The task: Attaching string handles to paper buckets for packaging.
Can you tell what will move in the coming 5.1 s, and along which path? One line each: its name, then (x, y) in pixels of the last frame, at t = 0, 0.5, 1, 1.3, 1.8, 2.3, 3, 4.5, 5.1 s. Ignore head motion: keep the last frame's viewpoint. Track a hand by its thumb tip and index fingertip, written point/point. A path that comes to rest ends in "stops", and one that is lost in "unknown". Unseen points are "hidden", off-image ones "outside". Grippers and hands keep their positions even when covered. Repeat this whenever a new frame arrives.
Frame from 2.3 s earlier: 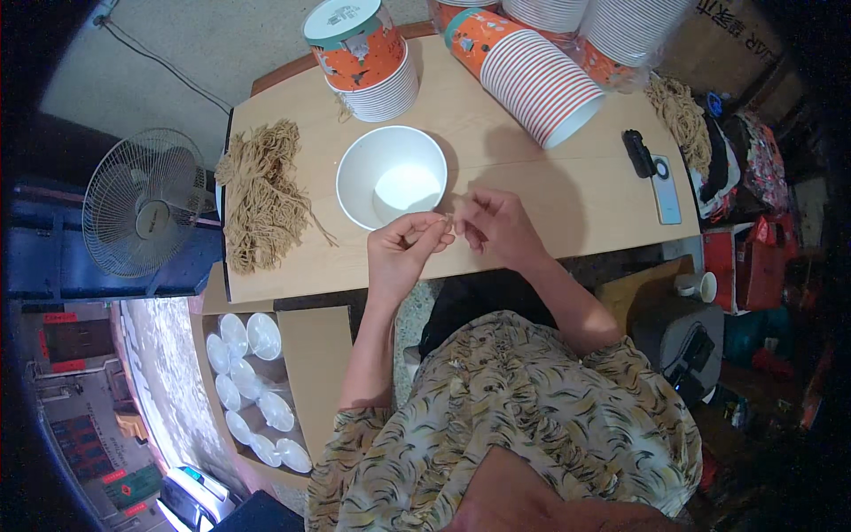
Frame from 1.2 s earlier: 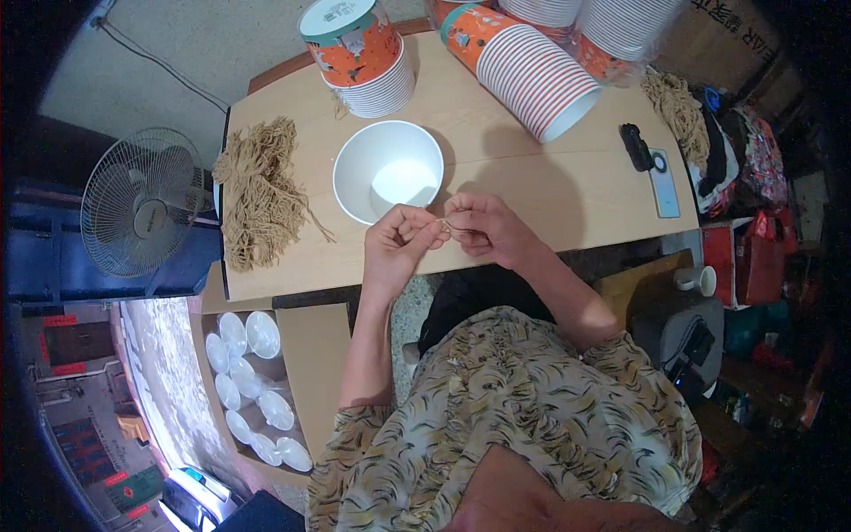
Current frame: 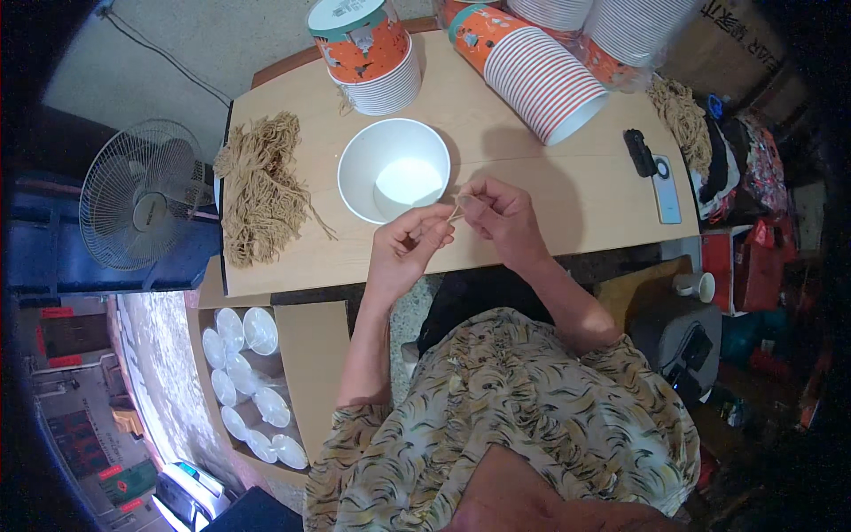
orange paper bucket with white inside: (394, 170) (394, 174) (391, 176) (375, 173) (377, 172) (377, 172) (377, 172) (412, 210) (419, 210)
piece of tan twine: (455, 210) (469, 228) (480, 221) (476, 179) (455, 155) (426, 203) (442, 203) (422, 204) (437, 199)
left hand: (445, 226)/(449, 209) (446, 234)/(445, 224) (431, 227)/(421, 205) (395, 226)/(390, 210) (458, 231)/(462, 224) (432, 258)/(432, 250) (428, 252)/(431, 249) (408, 273)/(412, 260) (416, 274)/(420, 260)
right hand: (464, 199)/(460, 202) (493, 237)/(499, 236) (540, 231)/(542, 225) (555, 171)/(543, 149) (496, 159)/(482, 149) (436, 235)/(435, 225) (459, 237)/(459, 238) (435, 246)/(439, 243) (447, 247)/(451, 243)

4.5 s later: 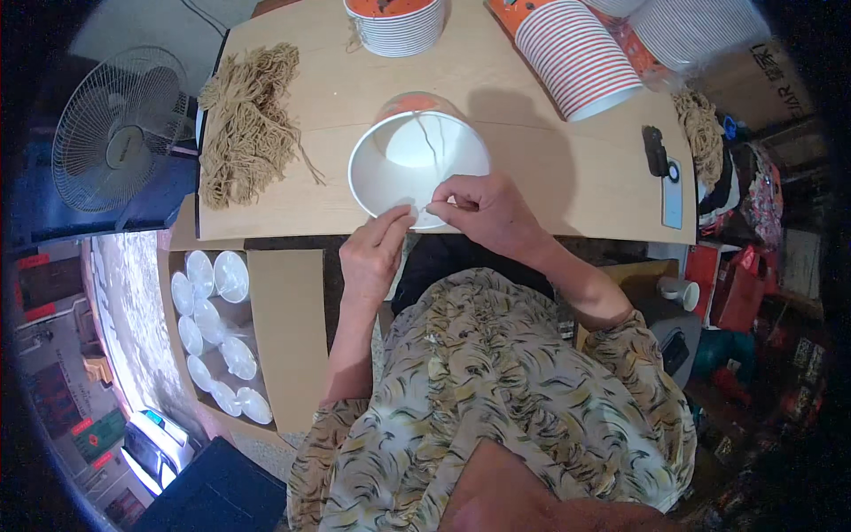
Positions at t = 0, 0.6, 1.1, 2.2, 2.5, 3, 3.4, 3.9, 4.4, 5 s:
orange paper bucket with white inside: (419, 162) (427, 164) (433, 164) (390, 136) (391, 138) (384, 129) (375, 131) (371, 131) (377, 131) (397, 131)
piece of tan twine: (432, 157) (449, 155) (447, 157) (406, 125) (412, 124) (407, 120) (385, 119) (398, 106) (402, 98) (413, 100)
left hand: (402, 230)/(409, 217) (411, 233)/(418, 218) (408, 238)/(420, 219) (401, 203)/(421, 182) (405, 206)/(422, 185) (381, 193)/(397, 168) (395, 177)/(413, 185) (386, 177)/(397, 181) (379, 179)/(391, 180) (386, 177)/(385, 169)
right hand: (440, 206)/(444, 203) (452, 208)/(457, 205) (454, 209)/(459, 205) (448, 207)/(445, 191) (436, 204)/(439, 198) (437, 199)/(440, 190) (406, 167)/(414, 164) (403, 150)/(412, 154) (401, 150)/(407, 153) (393, 153)/(401, 162)

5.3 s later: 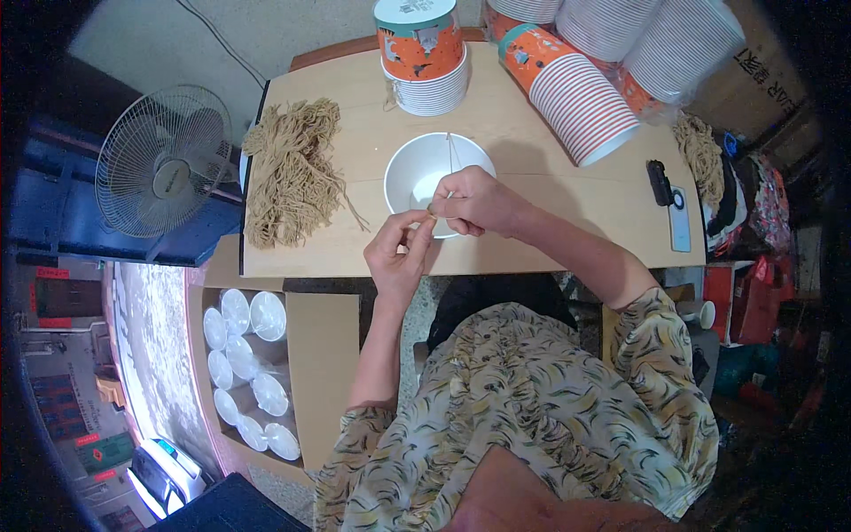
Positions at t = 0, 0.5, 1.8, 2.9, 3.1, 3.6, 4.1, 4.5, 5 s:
piece of tan twine: (449, 160) (443, 190) (462, 172) (459, 170) (459, 171) (459, 169) (458, 170) (456, 171) (469, 165)
right hand: (436, 210)/(443, 218) (444, 203)/(444, 202) (447, 219)/(451, 222) (448, 227)/(451, 224) (447, 223)/(448, 218) (447, 224)/(449, 221) (448, 223)/(446, 220) (447, 228)/(446, 226) (448, 217)/(447, 218)

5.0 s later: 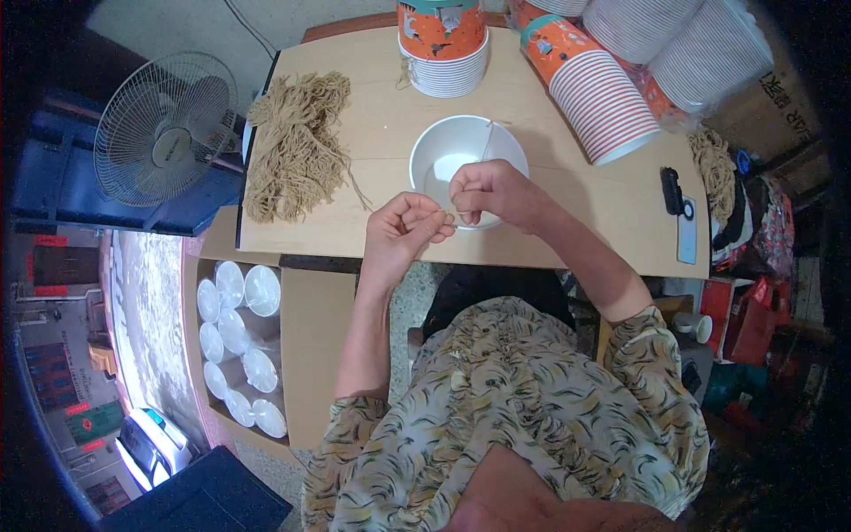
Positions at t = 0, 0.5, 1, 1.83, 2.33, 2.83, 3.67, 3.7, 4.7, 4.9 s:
orange paper bucket with white inside: (468, 170) (464, 175) (465, 176) (459, 173) (457, 177) (470, 132) outside outside (439, 9) (439, 9)
piece of tan twine: (484, 152) (477, 155) (476, 153) (479, 153) (492, 176) hidden hidden hidden hidden hidden
left hand: (440, 216)/(439, 208) (441, 217)/(440, 207) (439, 213)/(441, 210) (446, 222)/(446, 217) (458, 233)/(461, 219) (398, 183)/(413, 166) outside (363, 1)/outside (540, 152)/(537, 149) (608, 134)/(610, 121)
right hand: (458, 204)/(456, 205) (452, 207)/(453, 212) (453, 199)/(458, 205) (471, 205)/(477, 201) (499, 167)/(504, 170) (520, 188)/(538, 80) outside outside (578, 122)/(588, 113) (643, 141)/(636, 144)

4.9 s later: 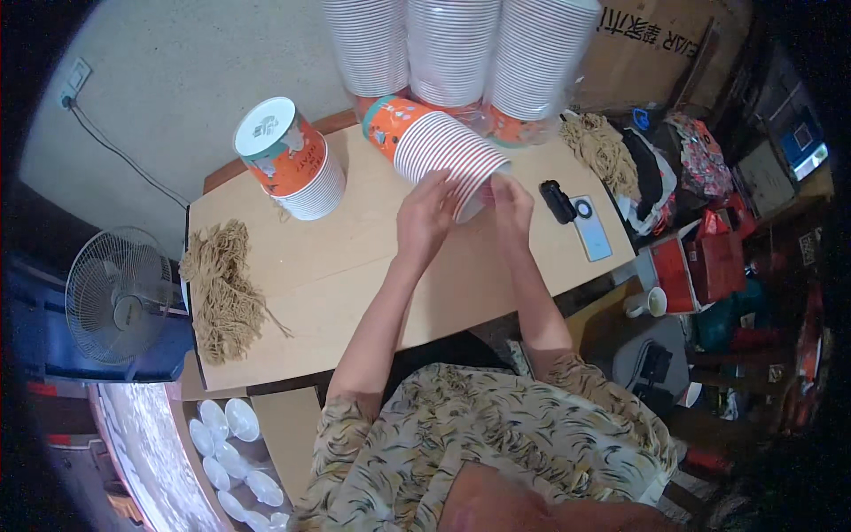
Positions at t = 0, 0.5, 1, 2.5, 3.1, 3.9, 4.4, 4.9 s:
orange paper bucket with white inside: (476, 190) (489, 187) (512, 254) (360, 291) (356, 298) (334, 262) (344, 256) (344, 256)
left hand: (452, 195)/(450, 182) (472, 186)/(468, 172) (449, 194)/(444, 187) (324, 286)/(336, 285) (333, 296)/(342, 284) (346, 301)/(344, 288) (289, 330)/(285, 317) (293, 329)/(291, 324)
right hand: (495, 179)/(491, 184) (480, 177)/(474, 186) (501, 267)/(508, 268) (368, 299)/(382, 241) (365, 308)/(346, 277) (372, 304)/(382, 248) (403, 310)/(397, 287) (387, 357)/(384, 355)

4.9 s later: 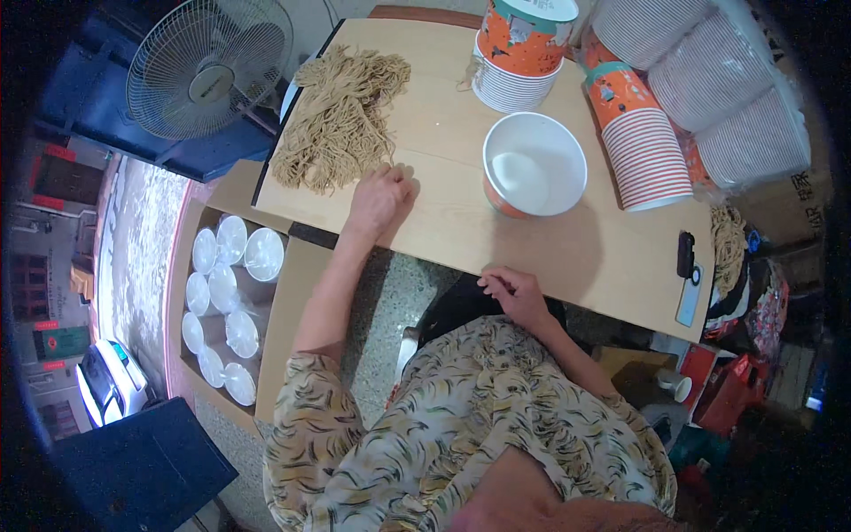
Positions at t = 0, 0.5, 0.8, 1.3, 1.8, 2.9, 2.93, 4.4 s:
orange paper bucket with white inside: (533, 165) (533, 165) (533, 165) (533, 165) (533, 165) (530, 214) (530, 214) (535, 198)
piece of tan twine: (387, 160) (416, 179) (452, 200) (477, 207) (484, 219) (521, 258) (520, 258) (518, 250)
left hand: (404, 196)/(405, 190) (452, 249)/(458, 235) (521, 294)/(528, 280) (512, 261)/(512, 248) (522, 272)/(524, 271) (496, 271)/(508, 258) (496, 271)/(508, 258) (500, 257)/(531, 248)
right hand: (488, 283)/(484, 279) (500, 261)/(493, 248) (541, 249)/(498, 238) (526, 276)/(526, 273) (549, 277)/(545, 278) (535, 253)/(539, 257) (534, 253)/(539, 258) (537, 249)/(539, 247)

